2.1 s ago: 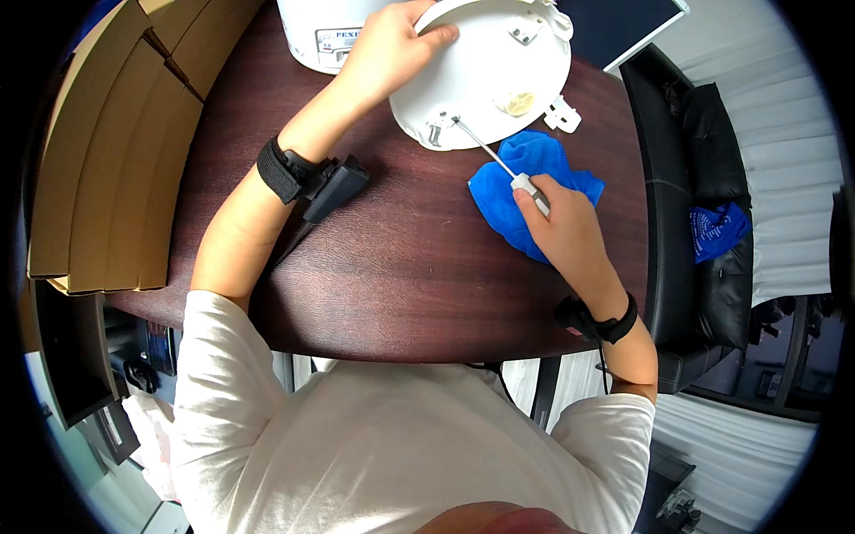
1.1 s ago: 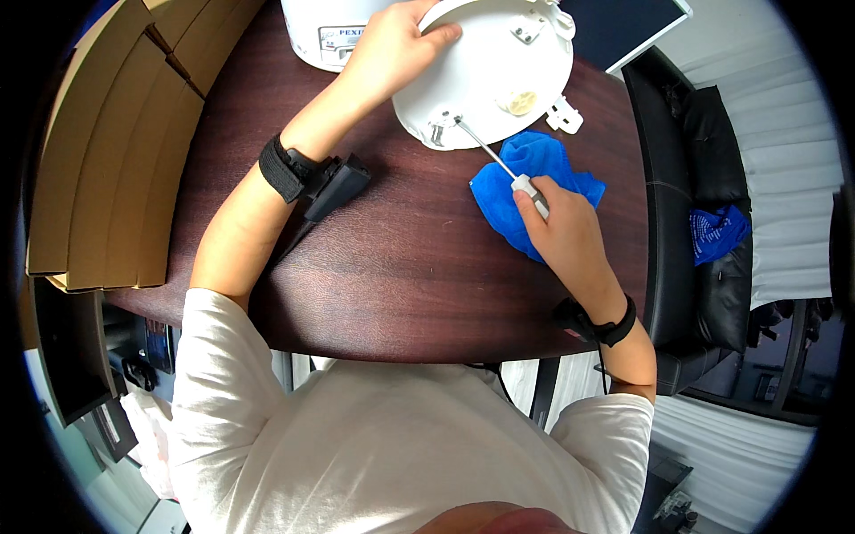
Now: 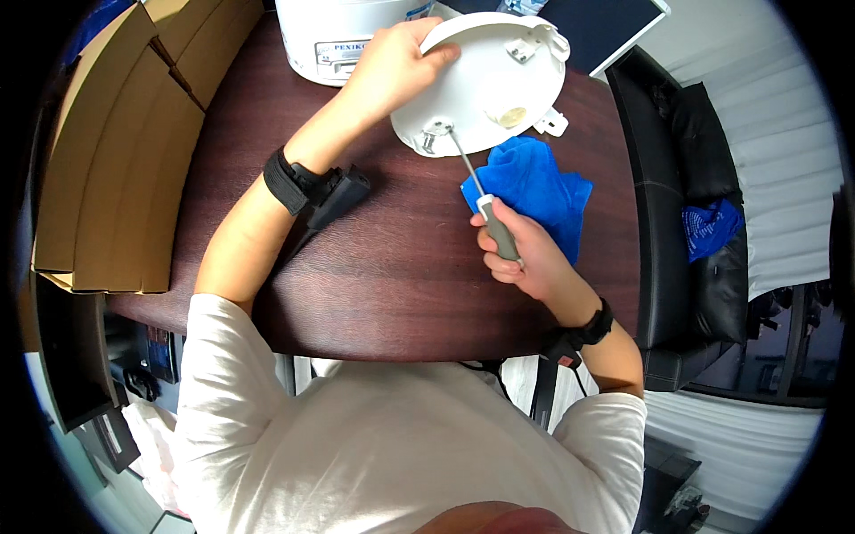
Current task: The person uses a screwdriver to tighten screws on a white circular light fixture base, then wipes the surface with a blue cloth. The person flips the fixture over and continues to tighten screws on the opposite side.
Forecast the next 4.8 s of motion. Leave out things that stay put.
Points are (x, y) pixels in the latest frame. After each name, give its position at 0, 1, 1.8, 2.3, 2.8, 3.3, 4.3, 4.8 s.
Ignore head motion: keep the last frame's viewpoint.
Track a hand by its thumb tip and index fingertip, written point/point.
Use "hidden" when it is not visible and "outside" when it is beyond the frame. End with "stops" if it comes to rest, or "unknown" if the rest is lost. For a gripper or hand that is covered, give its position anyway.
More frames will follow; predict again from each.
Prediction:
right hand: (496, 200)/(476, 225) (494, 207)/(507, 218) (493, 203)/(506, 217) (491, 202)/(465, 223) (491, 212)/(503, 222) (492, 206)/(503, 220) stops

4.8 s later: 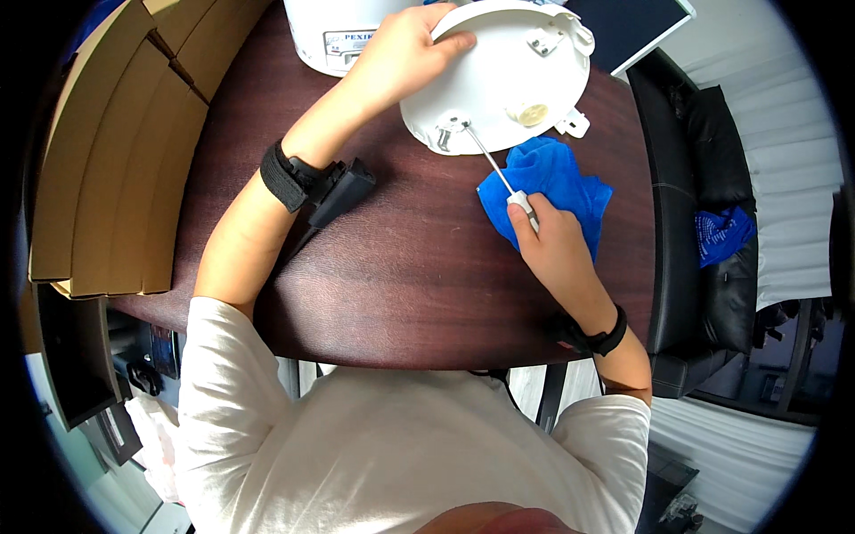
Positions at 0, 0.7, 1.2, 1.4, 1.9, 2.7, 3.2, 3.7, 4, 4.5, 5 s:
white round plastic lid: (497, 77) (497, 79) (494, 76) (494, 77) (510, 91) (538, 193) (536, 191) (554, 147) (492, 80) (451, 67) (447, 66)
screwdriver with gray and white handle: (514, 196) (508, 197) (498, 193) (507, 201) (619, 209) (641, 234) (629, 234) (629, 228) (575, 218) (475, 201) (459, 191)
left hand: (469, 39)/(468, 24) (466, 38)/(465, 26) (465, 36)/(466, 29) (467, 38)/(466, 28) (488, 78)/(480, 59) (479, 234)/(555, 188) (472, 226)/(556, 189) (493, 163)/(537, 130) (453, 55)/(456, 40) (423, 22)/(426, 8) (424, 20)/(427, 8)
right hand: (512, 205)/(523, 219) (505, 203)/(509, 225) (514, 194)/(483, 218) (521, 202)/(492, 226) (615, 230)/(597, 228) (637, 246)/(623, 243) (625, 246)/(610, 244) (622, 245)/(609, 239) (573, 242)/(573, 236) (476, 217)/(487, 217) (464, 205)/(468, 215)

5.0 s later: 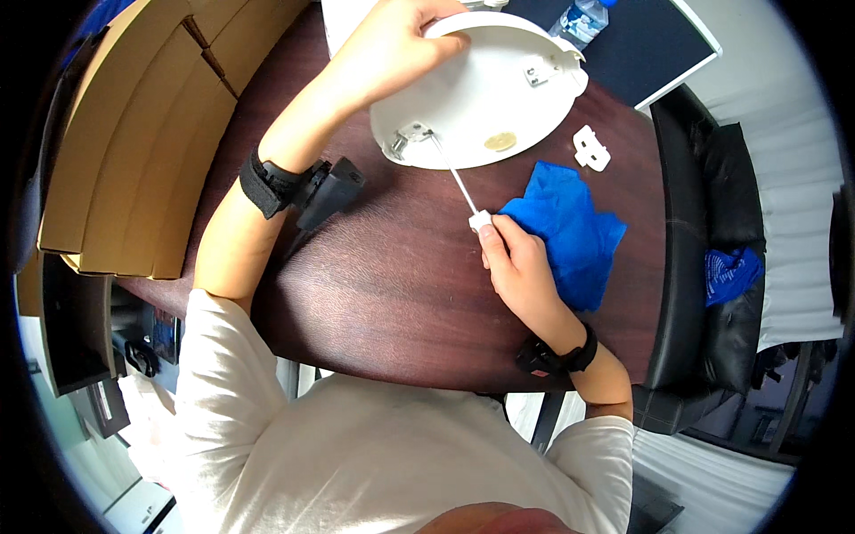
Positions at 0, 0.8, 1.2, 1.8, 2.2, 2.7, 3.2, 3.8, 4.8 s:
right hand: (481, 230)/(484, 239) (476, 228)/(477, 236) (477, 228)/(477, 238) (478, 229)/(478, 238) (476, 227)/(476, 236) (479, 223)/(449, 244) (488, 227)/(486, 238) (486, 222)/(490, 226) (485, 212)/(459, 234)

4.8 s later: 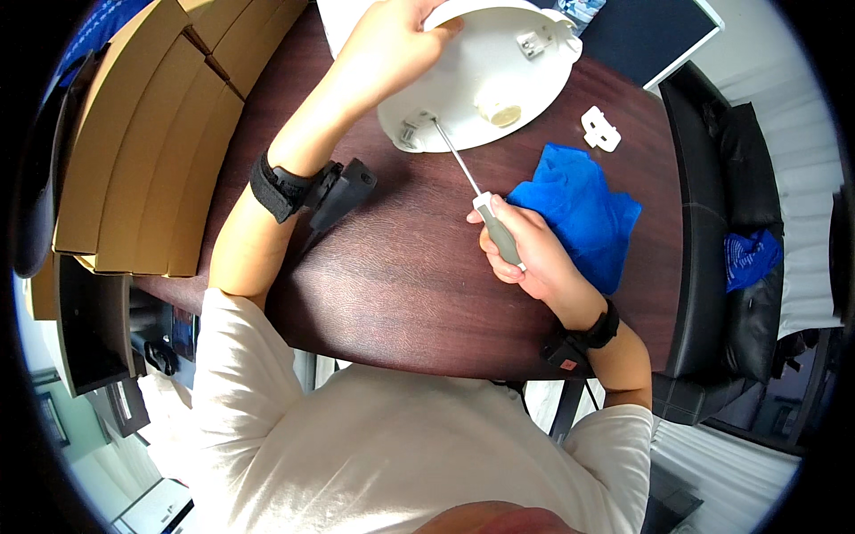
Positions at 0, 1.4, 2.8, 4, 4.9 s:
screwdriver with gray and white handle: (480, 196) (497, 187) (490, 192) (501, 197) (506, 181)
left hand: (454, 24)/(458, 14) (440, 20)/(445, 9) stops
right hand: (495, 195)/(470, 219) (499, 199)/(511, 203) (498, 193)/(485, 216) (503, 206)/(514, 208) (507, 186)/(523, 202)

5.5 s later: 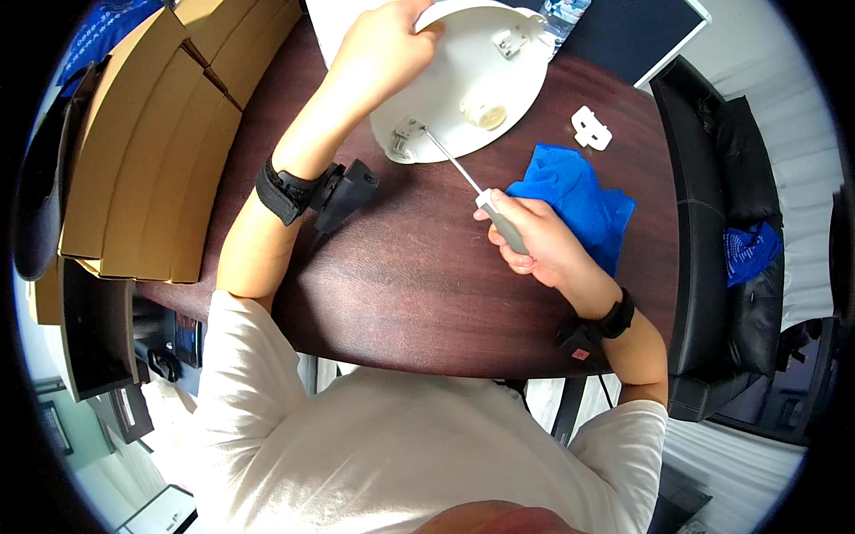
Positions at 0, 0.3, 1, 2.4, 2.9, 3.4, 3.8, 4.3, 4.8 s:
screwdriver with gray and white handle: (481, 194) (477, 199) (496, 185) (476, 191) (500, 192) (498, 182) (500, 177) (504, 169) (496, 183)
right hand: (495, 190)/(479, 220) (495, 196)/(473, 225) (499, 197)/(510, 197) (491, 186)/(471, 218) (503, 199)/(511, 208) (499, 192)/(510, 196) (504, 182)/(518, 194) (509, 171)/(520, 191) (502, 184)/(504, 210)

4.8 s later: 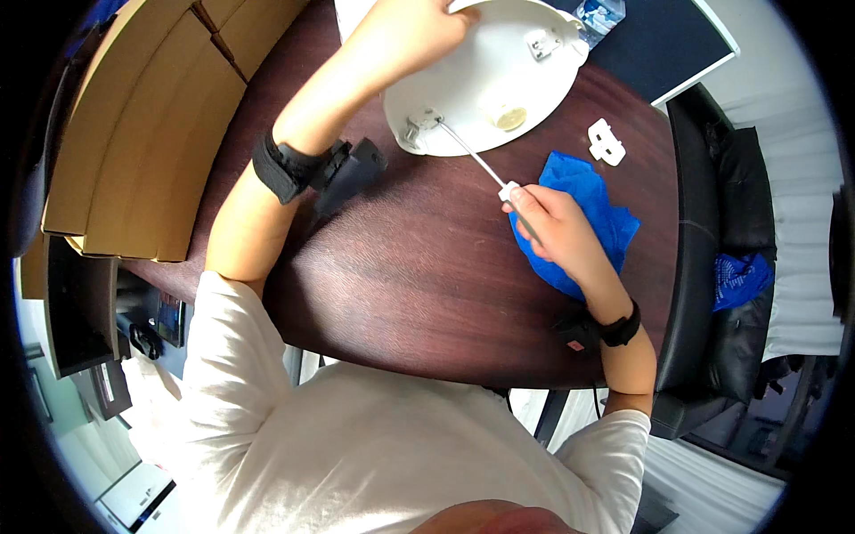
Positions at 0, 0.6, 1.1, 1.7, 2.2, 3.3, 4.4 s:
screwdriver with gray and white handle: (506, 188) (514, 174) (500, 191) (481, 197) (492, 208) (498, 182) (485, 198)
left hand: (467, 13)/(469, 5) (455, 10)/(459, 14) (465, 13)/(470, 11) (466, 11)/(473, 13) (471, 15)/(474, 8) (452, 4)/(456, 8) (458, 13)/(459, 6)
right hand: (513, 190)/(510, 217) (522, 176)/(533, 194) (505, 191)/(502, 222) (496, 193)/(475, 229) (500, 212)/(494, 238) (501, 184)/(513, 203) (504, 195)/(483, 228)

